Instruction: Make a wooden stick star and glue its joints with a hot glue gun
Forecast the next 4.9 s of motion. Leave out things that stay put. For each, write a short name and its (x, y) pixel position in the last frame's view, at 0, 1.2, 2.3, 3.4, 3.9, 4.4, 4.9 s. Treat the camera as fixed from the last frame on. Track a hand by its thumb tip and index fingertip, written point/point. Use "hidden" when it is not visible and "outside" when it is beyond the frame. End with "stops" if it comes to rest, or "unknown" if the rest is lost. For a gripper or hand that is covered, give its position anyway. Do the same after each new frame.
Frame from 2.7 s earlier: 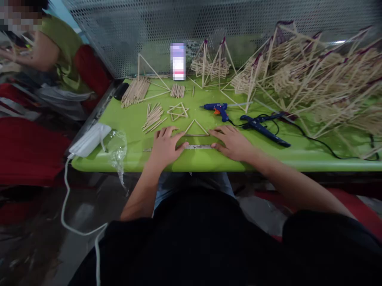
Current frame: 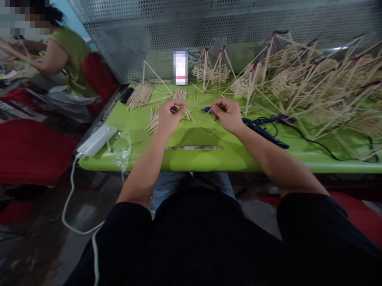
wooden stick triangle: (198, 111) (197, 114) (198, 116) (200, 116) (200, 106) (200, 100) (201, 101)
left hand: (185, 108)/(186, 106) (185, 108)/(186, 109) (184, 110)/(185, 113) (193, 121)/(189, 118) (184, 108)/(186, 104) (182, 105)/(185, 101) (185, 106)/(185, 105)
right hand: (210, 104)/(213, 109) (208, 109)/(211, 114) (209, 112)/(211, 114) (215, 107)/(214, 109) (212, 111)/(211, 111) (207, 115)/(212, 110) (207, 114)/(213, 109)

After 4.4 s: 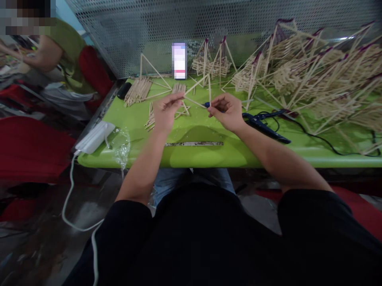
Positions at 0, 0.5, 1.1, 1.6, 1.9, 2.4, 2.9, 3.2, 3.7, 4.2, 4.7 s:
wooden stick triangle: (200, 94) (200, 95) (198, 93) (198, 96) (199, 96) (201, 94) (193, 104) (191, 106) (194, 103) (197, 98) (200, 107)
left hand: (181, 100)/(184, 95) (184, 101)/(184, 100) (184, 100)/(184, 104) (185, 105)/(184, 106) (187, 106)/(186, 105) (182, 100)/(183, 101) (184, 100)/(182, 102) (184, 100)/(182, 102) (185, 103)/(185, 101) (183, 97)/(184, 100) (189, 102)/(190, 104)
right hand: (207, 109)/(212, 105) (207, 109)/(213, 103) (209, 106)/(208, 111) (207, 109)/(209, 114) (207, 110)/(210, 113) (210, 106)/(212, 111) (204, 118)/(205, 120) (201, 121)/(202, 123) (203, 117)/(206, 121) (200, 119)/(203, 121) (220, 95)/(214, 102)

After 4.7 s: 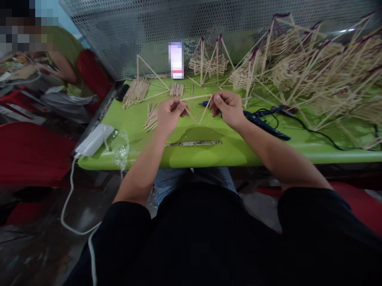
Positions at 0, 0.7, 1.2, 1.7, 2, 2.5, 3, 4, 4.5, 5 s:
wooden stick triangle: (198, 106) (199, 109) (198, 110) (199, 112) (199, 113) (203, 101) (198, 106) (195, 132) (202, 123) (237, 131)
six-pointed wooden stick star: (183, 112) (183, 112) (183, 112) (181, 110) (180, 110) (179, 109) (186, 115) (195, 137) (198, 136) (198, 138)
left hand: (186, 101)/(187, 104) (187, 103)/(188, 105) (186, 102)/(185, 108) (185, 101)/(185, 102) (186, 103)/(183, 105) (179, 118)/(174, 104) (187, 126)/(183, 111) (187, 143)/(188, 138) (189, 145)/(188, 137) (182, 140)/(185, 143)
right hand: (216, 94)/(211, 101) (212, 96)/(215, 107) (210, 101)/(212, 109) (209, 96)/(214, 106) (208, 99)/(212, 108) (215, 91)/(217, 100) (209, 100)/(213, 105) (207, 129)/(205, 130) (215, 124)/(214, 123) (253, 135)/(250, 132)

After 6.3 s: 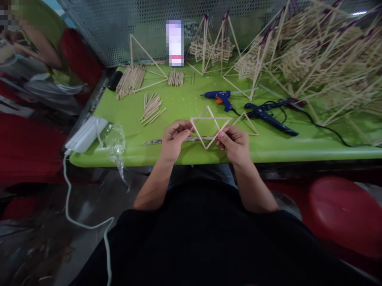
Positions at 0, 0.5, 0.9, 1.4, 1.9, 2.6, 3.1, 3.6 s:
six-pointed wooden stick star: (207, 128) (213, 124) (208, 121) (206, 120) (204, 118) (207, 124) (206, 124) (205, 122)
left hand: (189, 130)/(193, 127) (195, 136)/(195, 134) (193, 132)/(194, 134) (191, 132)/(192, 135) (188, 131)/(189, 133) (192, 134)/(192, 136) (190, 133)/(190, 136) (188, 132)/(188, 135)
right hand: (217, 132)/(217, 137) (222, 128)/(220, 134) (230, 123)/(219, 127) (231, 123)/(229, 130) (221, 130)/(220, 128) (227, 123)/(223, 121) (238, 123)/(237, 129) (314, 134)/(299, 145)

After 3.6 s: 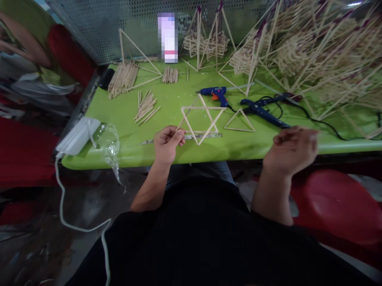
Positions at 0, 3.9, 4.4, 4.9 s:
six-pointed wooden stick star: (200, 120) (215, 128) (211, 129) (199, 126)
right hand: (310, 129)/(296, 141) (235, 117)/(233, 124) (230, 118)/(228, 126) (251, 118)/(249, 119)

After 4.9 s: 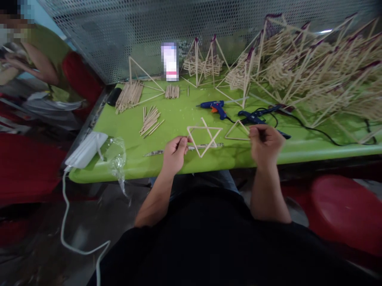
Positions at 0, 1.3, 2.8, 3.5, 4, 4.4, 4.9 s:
wooden stick triangle: (239, 133) (196, 131) (195, 133) (195, 134) (194, 132) (192, 129) (194, 133)
six-pointed wooden stick star: (202, 137) (197, 134) (196, 135) (196, 135) (196, 132) (195, 130) (197, 134)
blue hot glue gun with orange trigger: (215, 106) (215, 106) (215, 106) (216, 107) (228, 94) (220, 105) (219, 114)
left hand: (188, 138)/(193, 143) (184, 139)/(185, 127) (188, 146)/(189, 135) (189, 145)/(187, 136) (190, 144)/(187, 135) (184, 140)/(183, 133) (188, 148)/(186, 128)
right hand: (250, 129)/(248, 129) (208, 131)/(208, 134) (210, 139)/(206, 137) (218, 116)/(225, 115) (227, 109)/(223, 107) (213, 115)/(211, 115) (209, 122)/(210, 121)

